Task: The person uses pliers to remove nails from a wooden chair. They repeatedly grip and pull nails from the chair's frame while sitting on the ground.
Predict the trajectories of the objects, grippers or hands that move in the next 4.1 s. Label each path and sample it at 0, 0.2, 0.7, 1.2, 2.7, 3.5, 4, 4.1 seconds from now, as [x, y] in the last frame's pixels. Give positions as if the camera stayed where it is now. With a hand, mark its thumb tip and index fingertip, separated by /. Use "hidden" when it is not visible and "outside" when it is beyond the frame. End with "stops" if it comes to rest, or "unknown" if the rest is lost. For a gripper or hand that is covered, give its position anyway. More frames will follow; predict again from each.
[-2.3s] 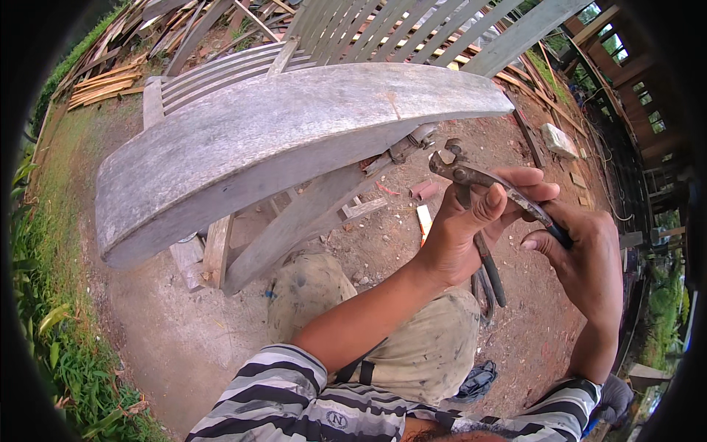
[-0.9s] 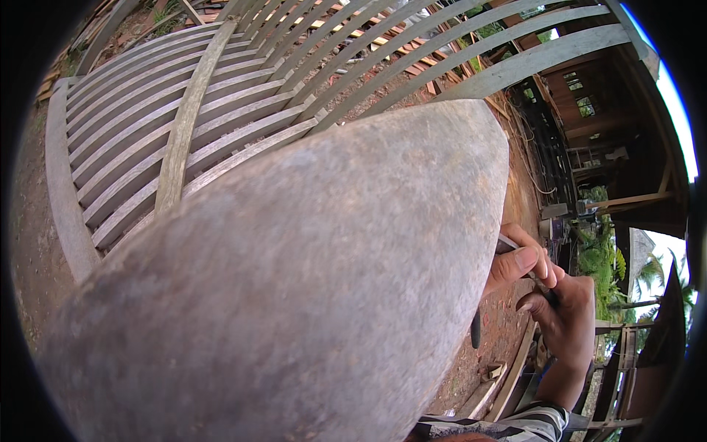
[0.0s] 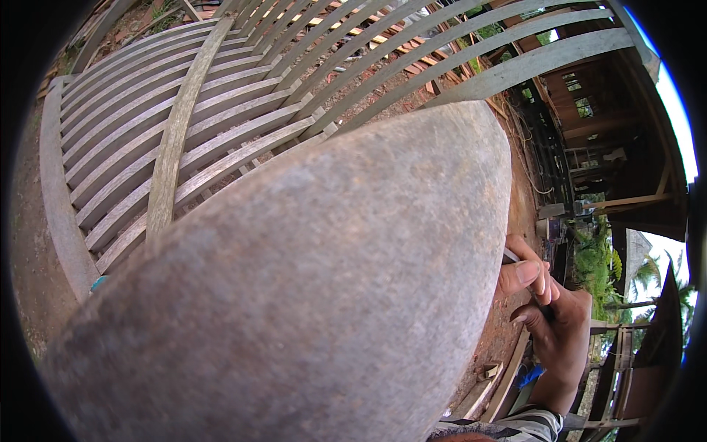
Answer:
dark metal pincer pliers: [511, 257] [514, 261] [518, 266] [516, 264] [489, 251] [486, 255] [424, 253] [424, 260]
left hand: [525, 270]/[538, 286] [526, 276]/[538, 291] [530, 279]/[544, 290] [529, 276]/[538, 293] [522, 275]/[538, 279] [522, 274]/[523, 295] [470, 260]/[468, 278] [470, 266]/[468, 283]
right hand: [505, 313]/[523, 286] [504, 317]/[522, 292] [507, 319]/[526, 293] [507, 321]/[525, 304] [506, 317]/[526, 287] [486, 329]/[496, 309] [427, 320]/[424, 297] [428, 325]/[424, 304]

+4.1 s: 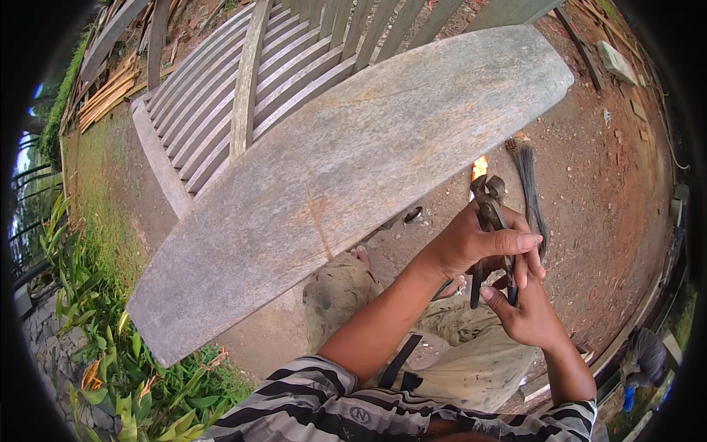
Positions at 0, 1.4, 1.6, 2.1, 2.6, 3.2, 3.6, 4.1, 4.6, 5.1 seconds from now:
dark metal pincer pliers: [493, 218] [344, 279] [344, 294] [347, 295] [349, 296] [335, 306] [335, 292] [333, 291] [345, 327] [489, 371]
left hand: [529, 242]/[530, 260] [353, 292]/[370, 247] [370, 296]/[389, 250] [364, 296]/[379, 254] [387, 281]/[390, 244] [332, 335]/[325, 293] [166, 322]/[160, 79] [282, 201]/[267, 140] [319, 211]/[324, 129] [331, 206]/[341, 130]
right hand: [486, 289]/[491, 265] [315, 284]/[368, 264] [310, 277]/[364, 264] [313, 270]/[384, 260] [328, 280]/[376, 253] [321, 270]/[375, 240] [303, 277]/[379, 223] [302, 296]/[369, 235] [286, 391]/[334, 311] outside/[436, 334]

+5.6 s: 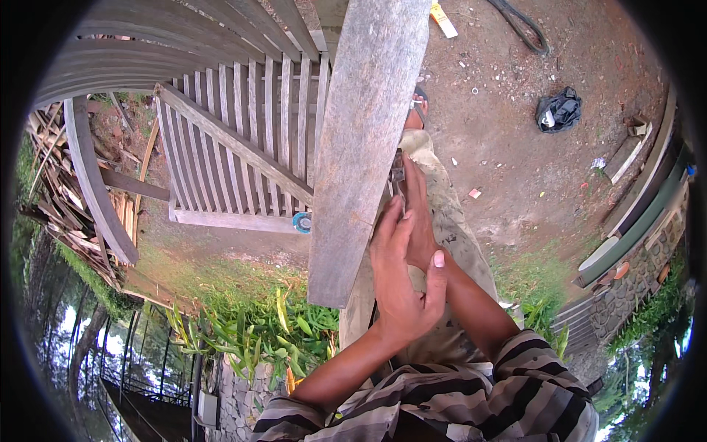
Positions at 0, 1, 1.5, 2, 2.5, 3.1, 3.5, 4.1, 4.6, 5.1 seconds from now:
dark metal pincer pliers: [398, 179] [385, 196] [387, 194] [391, 192] [390, 192] [391, 195] [392, 196] [395, 199] [393, 193] [417, 191]
left hand: [433, 251]/[404, 213] [406, 251]/[382, 220] [406, 251]/[379, 217] [410, 245]/[379, 214] [408, 245]/[378, 214] [405, 245]/[377, 215] [405, 245]/[378, 216] [407, 246]/[378, 215] [405, 269]/[386, 234] [366, 213]/[321, 178]
right hand: [387, 218]/[407, 155] [354, 217]/[390, 157] [365, 204]/[387, 153] [367, 201]/[396, 155] [364, 201]/[394, 156] [366, 192]/[393, 151] [364, 199]/[390, 154] [365, 199]/[387, 150] [374, 210]/[395, 163] [411, 222]/[403, 186]

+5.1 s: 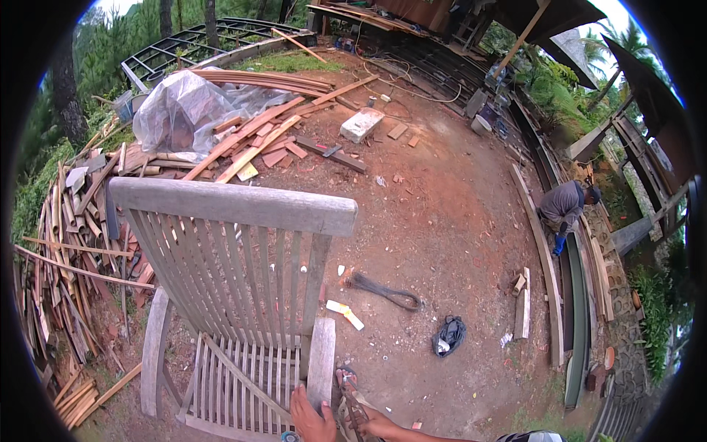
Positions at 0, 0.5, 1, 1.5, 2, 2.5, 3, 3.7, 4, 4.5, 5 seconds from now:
dark metal pincer pliers: [355, 411] hidden hidden hidden [360, 435] [351, 435] [334, 424] [340, 415] [334, 416] [327, 422] [321, 417]
grey slatted wooden armchair: [249, 326] [249, 326] [249, 326] [251, 335] [244, 329] [265, 329] [293, 348] [298, 344] [301, 340] stops
left hand: [328, 406]/[305, 395] [321, 393]/[300, 384] [311, 386]/[287, 377] [328, 391]/[298, 377] [328, 390]/[301, 378] [317, 396]/[289, 386] [314, 402]/[295, 394] [317, 367]/[319, 370] [313, 375]/[330, 383] [315, 375]/[328, 387] [320, 375]/[326, 387]
right hand: [356, 427]/[346, 411] [414, 416]/[409, 400] [414, 417]/[410, 403] [373, 437]/[371, 424] outside/[359, 437] outside [339, 441]/[340, 427] [332, 425]/[345, 410] [332, 431]/[344, 405] [338, 431]/[341, 404] [332, 422]/[338, 391]

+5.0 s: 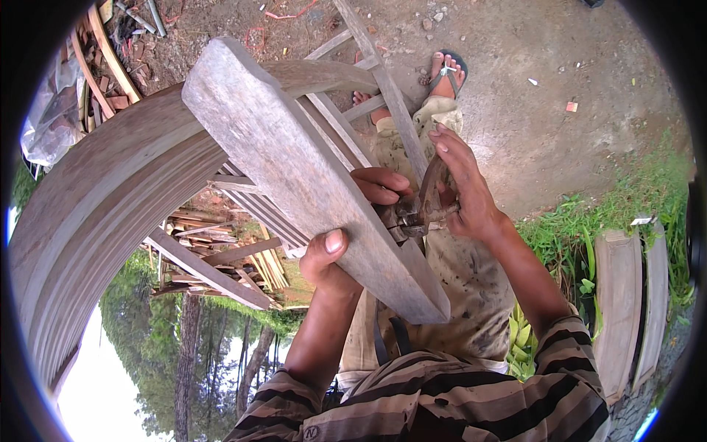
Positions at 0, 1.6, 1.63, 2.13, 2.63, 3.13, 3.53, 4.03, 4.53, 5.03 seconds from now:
dark metal pincer pliers: [422, 210] [413, 195] [413, 195] [413, 196] [413, 193] [409, 195] [412, 201] [438, 216] [500, 256] [451, 188]
grey slatted wooden armchair: [237, 144] [242, 146] [241, 146] [240, 147] [239, 146] [240, 145] [240, 146] [236, 146] [207, 181] [232, 165]
left hand: [330, 243]/[388, 197] [327, 265]/[382, 193] [326, 265]/[381, 194] [330, 262]/[383, 195] [335, 261]/[379, 206] [327, 245]/[364, 203] [328, 240]/[360, 197] [343, 225]/[372, 184] [371, 204]/[385, 152] [353, 213]/[373, 166]
right hand: [450, 191]/[435, 143] [437, 177]/[394, 137] [437, 177]/[394, 138] [434, 178]/[399, 144] [430, 171]/[397, 120] [432, 172]/[398, 123] [447, 193]/[417, 132] [461, 257]/[458, 190] [505, 327]/[504, 265] [476, 211]/[460, 142]

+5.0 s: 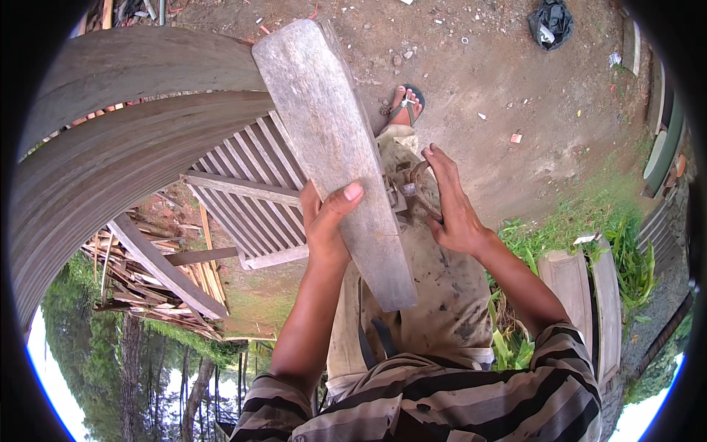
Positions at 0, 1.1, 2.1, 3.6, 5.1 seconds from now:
dark metal pincer pliers: [415, 189] [392, 181] [393, 179] [405, 183] [462, 234]
grey slatted wooden armchair: [249, 133] [265, 126] [266, 125] [260, 131] [236, 153]
left hand: [352, 185]/[360, 158] [346, 191]/[357, 167] [347, 194]/[357, 172] [350, 187]/[359, 161] [371, 173]/[373, 145]
right hand: [435, 211]/[426, 149] [404, 179]/[383, 133] [400, 175]/[378, 133] [412, 182]/[400, 140] [476, 284]/[457, 215]

